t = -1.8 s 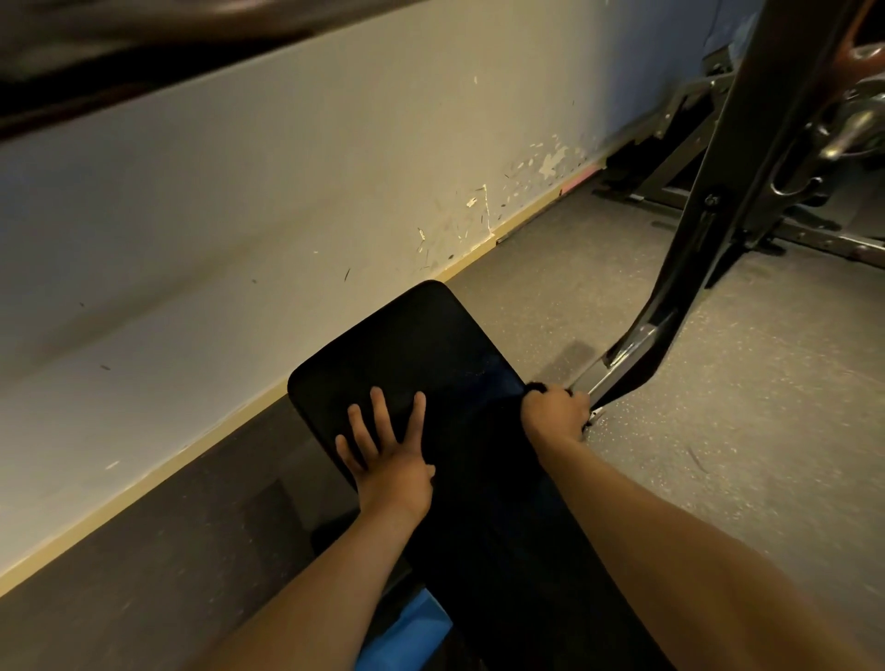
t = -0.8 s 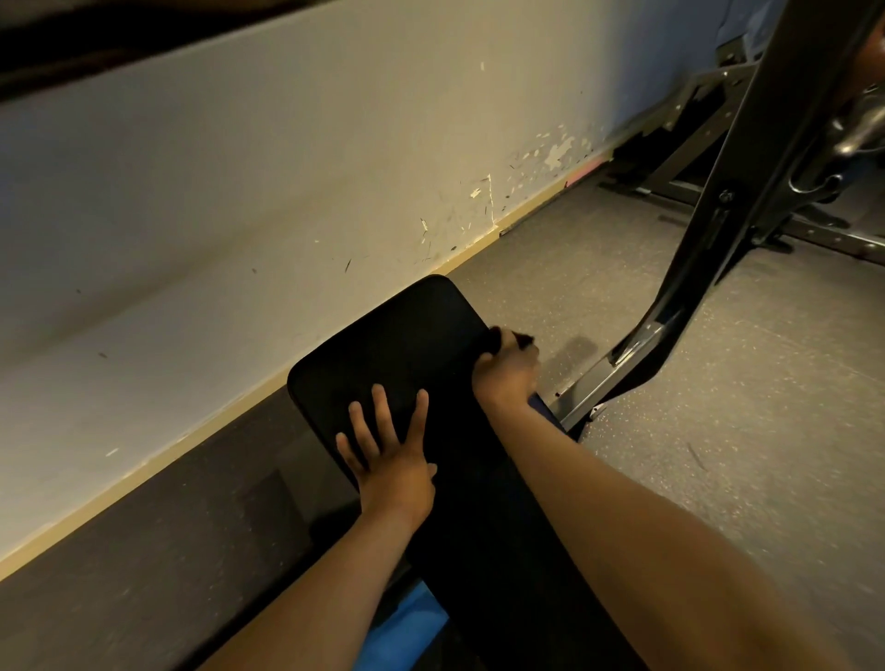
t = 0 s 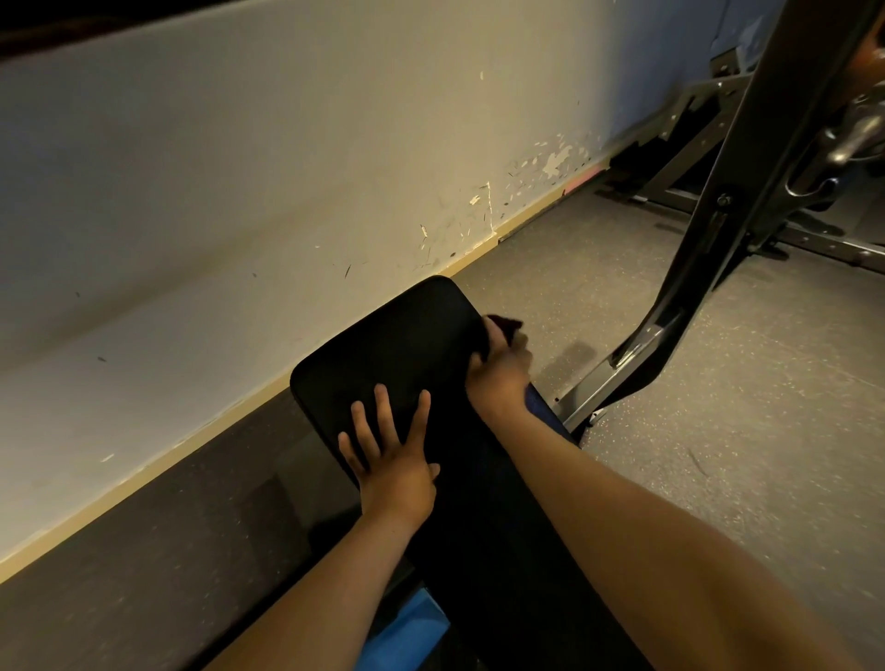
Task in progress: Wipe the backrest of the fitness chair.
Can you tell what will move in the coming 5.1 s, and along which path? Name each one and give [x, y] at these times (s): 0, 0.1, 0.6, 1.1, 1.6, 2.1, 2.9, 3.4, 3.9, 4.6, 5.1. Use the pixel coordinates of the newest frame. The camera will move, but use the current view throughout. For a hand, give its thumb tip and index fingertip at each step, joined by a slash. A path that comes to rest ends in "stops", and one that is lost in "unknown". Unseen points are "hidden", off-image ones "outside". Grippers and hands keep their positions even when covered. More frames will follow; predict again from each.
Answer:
dark cleaning cloth: [503, 329] [479, 318] [454, 401] [346, 309] [286, 352] [279, 376] [304, 467] [294, 462] [293, 452] [324, 475] [325, 469]
left hand: [436, 461]/[424, 389] [436, 459]/[423, 390] [356, 447]/[313, 397] [344, 430]/[304, 376] [336, 425]/[303, 383] [345, 460]/[340, 440] [379, 508]/[371, 480] [378, 528]/[324, 476] [306, 460]/[275, 427] [336, 483]/[314, 454] [339, 478]/[321, 449]
right hand: [479, 351]/[489, 317] [455, 347]/[466, 310] [455, 422]/[454, 377] [352, 323]/[350, 311] [302, 356]/[290, 363] [295, 388]/[275, 381] [329, 486]/[335, 476] [331, 464]/[276, 451] [373, 459]/[361, 424] [382, 442]/[380, 409] [385, 445]/[381, 414]

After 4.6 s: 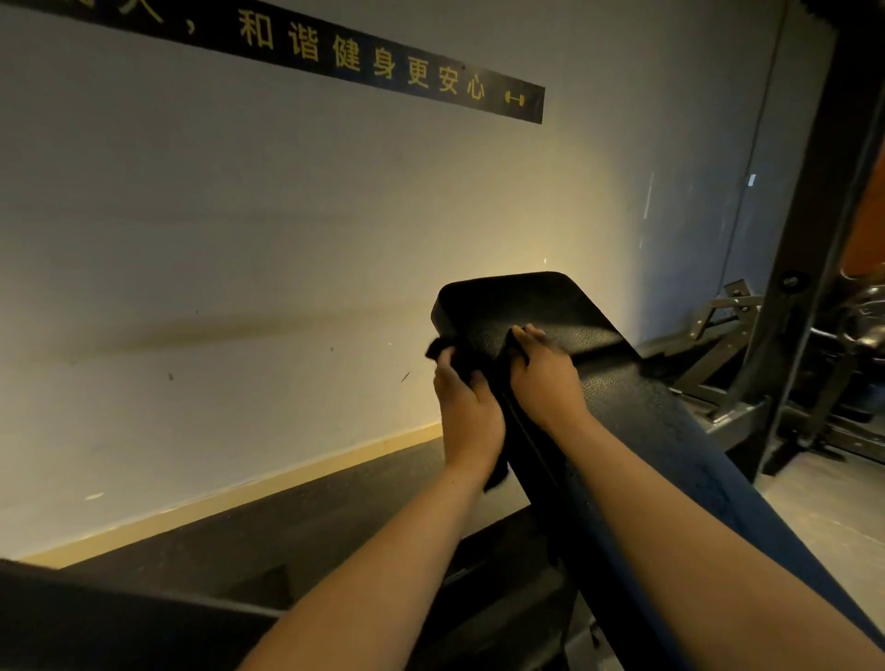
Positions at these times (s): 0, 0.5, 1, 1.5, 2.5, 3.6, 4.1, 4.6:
dark cleaning cloth: [459, 364] [463, 355] [479, 363] [513, 421] [497, 383] [586, 405] [591, 395] [555, 377]
left hand: [473, 369]/[455, 342] [479, 362]/[463, 336] [491, 360]/[467, 331] [537, 436]/[506, 397] [521, 390]/[485, 359] [528, 422]/[492, 391] [527, 423]/[489, 393] [523, 435]/[491, 398]
right hand: [518, 350]/[516, 329] [521, 353]/[517, 332] [556, 399]/[556, 377] [567, 426]/[565, 399] [576, 439]/[568, 411] [586, 425]/[577, 387] [601, 412]/[591, 370] [559, 408]/[544, 362]

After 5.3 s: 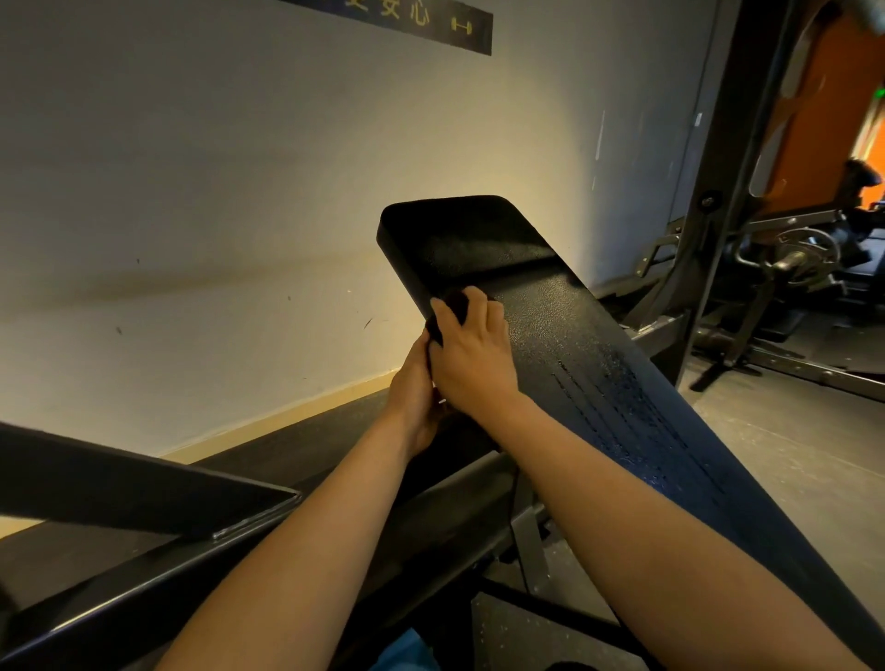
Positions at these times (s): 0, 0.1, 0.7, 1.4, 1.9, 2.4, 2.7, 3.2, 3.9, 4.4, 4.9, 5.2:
dark cleaning cloth: [454, 307] [452, 308] [460, 321] [568, 322] [525, 299] [583, 277] [610, 325] [597, 285] [535, 325] [557, 330] [636, 341] [521, 328]
left hand: [434, 334]/[453, 330] [435, 335]/[452, 335] [451, 334]/[470, 335] [493, 346]/[442, 325] [508, 327]/[478, 280] [571, 323]/[557, 290] [573, 322]/[559, 289] [570, 322]/[559, 294] [515, 334]/[442, 301] [508, 339]/[437, 317] stops
right hand: [436, 336]/[443, 300] [432, 329]/[435, 309] [457, 346]/[450, 317] [572, 325]/[570, 303] [533, 315]/[518, 293] [588, 282]/[586, 263] [628, 320]/[612, 330] [594, 308]/[578, 288] [534, 366]/[520, 330] [561, 367]/[543, 336] [625, 379]/[621, 340] [530, 372]/[514, 340]

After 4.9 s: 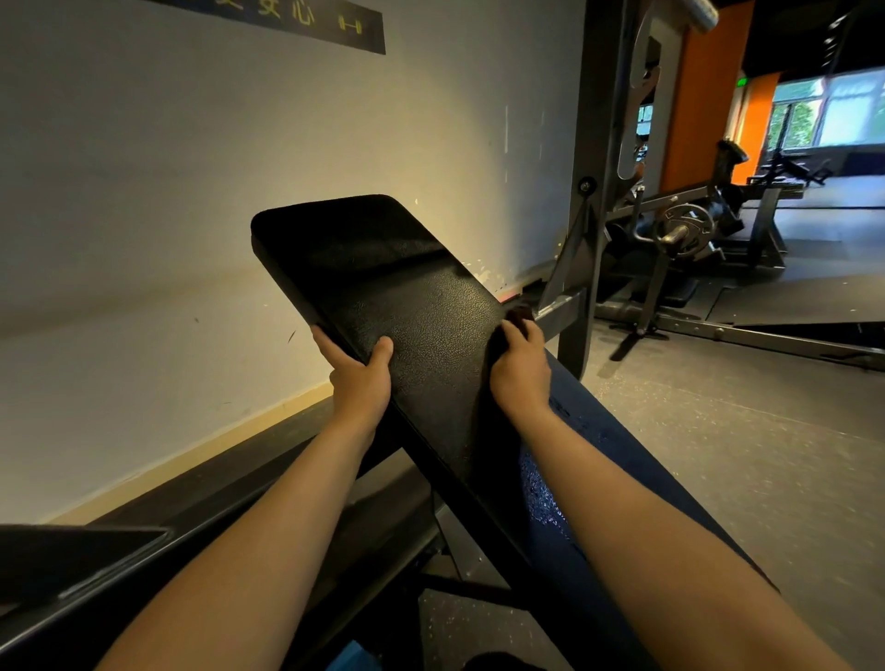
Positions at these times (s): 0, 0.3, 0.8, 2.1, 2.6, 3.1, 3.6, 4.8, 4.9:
dark cleaning cloth: [514, 322] [398, 323] [513, 314] [357, 352] [385, 368] [443, 392] [491, 450] [439, 388] [472, 413]
left hand: [386, 339]/[316, 324] [386, 340]/[317, 322] [385, 339]/[319, 323] [344, 373]/[374, 370] [375, 378]/[407, 383] [408, 397]/[416, 404] [408, 399]/[412, 407] [408, 398]/[402, 407] [411, 401]/[397, 408]
right hand: [508, 360]/[503, 323] [411, 365]/[393, 336] [506, 347]/[499, 316] [357, 406]/[342, 376] [373, 407]/[372, 369] [423, 413]/[433, 378] [487, 469]/[491, 441] [424, 422]/[429, 388] [458, 443]/[463, 410]

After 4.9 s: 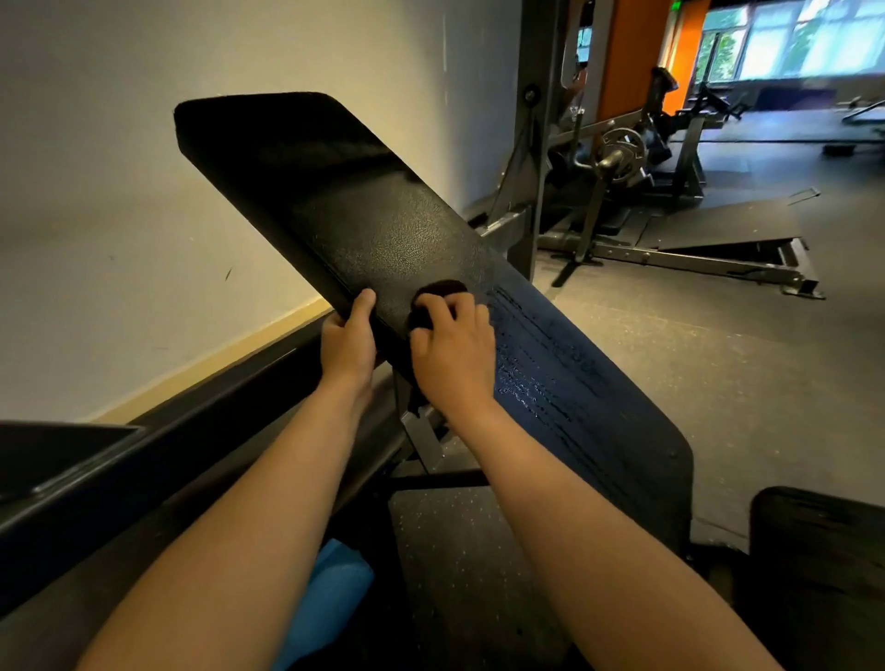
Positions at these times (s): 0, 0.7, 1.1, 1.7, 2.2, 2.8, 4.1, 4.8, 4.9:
dark cleaning cloth: [436, 300] [424, 301] [414, 287] [390, 310] [355, 270] [364, 309] [537, 398] [547, 413] [543, 409]
left hand: [375, 293]/[360, 308] [384, 304]/[387, 324] [385, 322]/[387, 329] [396, 317]/[370, 312] [361, 281]/[339, 264] [363, 308]/[333, 316] [451, 395]/[426, 378] [475, 380]/[450, 386] [475, 382]/[448, 387]
right hand: [424, 327]/[426, 300] [419, 341]/[415, 305] [395, 325]/[399, 275] [401, 351]/[386, 295] [438, 340]/[418, 316] [455, 373]/[445, 349] [555, 436]/[535, 403] [555, 438]/[548, 403] [551, 430]/[542, 396]

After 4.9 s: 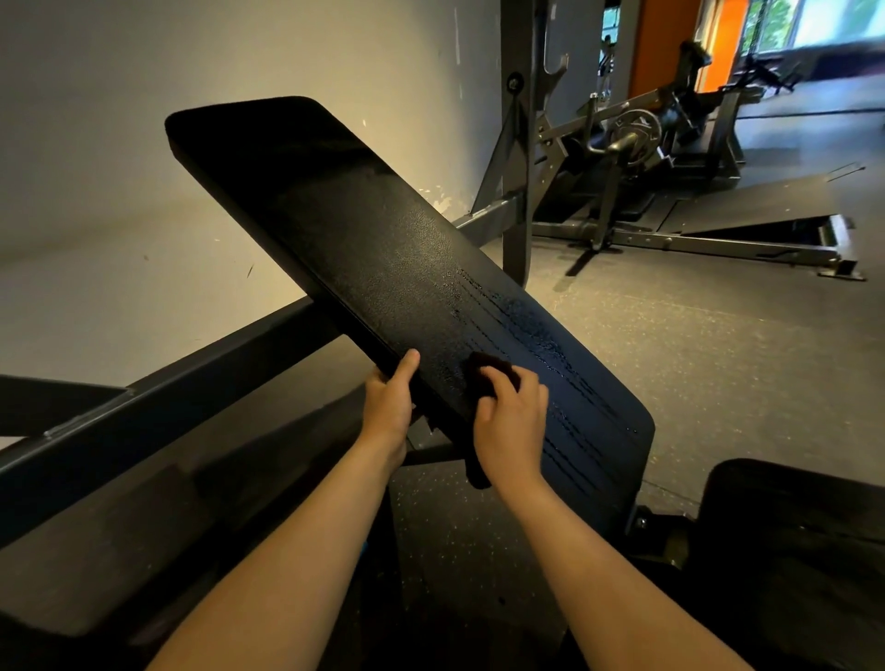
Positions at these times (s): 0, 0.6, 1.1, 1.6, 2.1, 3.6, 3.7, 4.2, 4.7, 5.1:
dark cleaning cloth: [485, 378] [487, 386] [408, 339] [410, 350] [492, 420] [500, 444] [535, 459] [473, 375] [598, 484] [506, 423]
left hand: [420, 352]/[407, 360] [413, 350]/[400, 361] [389, 361]/[416, 360] [397, 369]/[425, 371] [427, 380]/[455, 393] [463, 383]/[468, 407] [462, 383]/[462, 402] [457, 393]/[469, 405] [456, 390]/[445, 406] [457, 395]/[457, 408]
right hand: [491, 397]/[486, 367] [493, 412]/[493, 379] [407, 386]/[415, 327] [413, 390]/[418, 334] [487, 463]/[503, 416] [501, 485]/[507, 432] [526, 496]/[533, 449] [462, 388]/[461, 354] [598, 495]/[595, 458] [486, 459]/[498, 403]

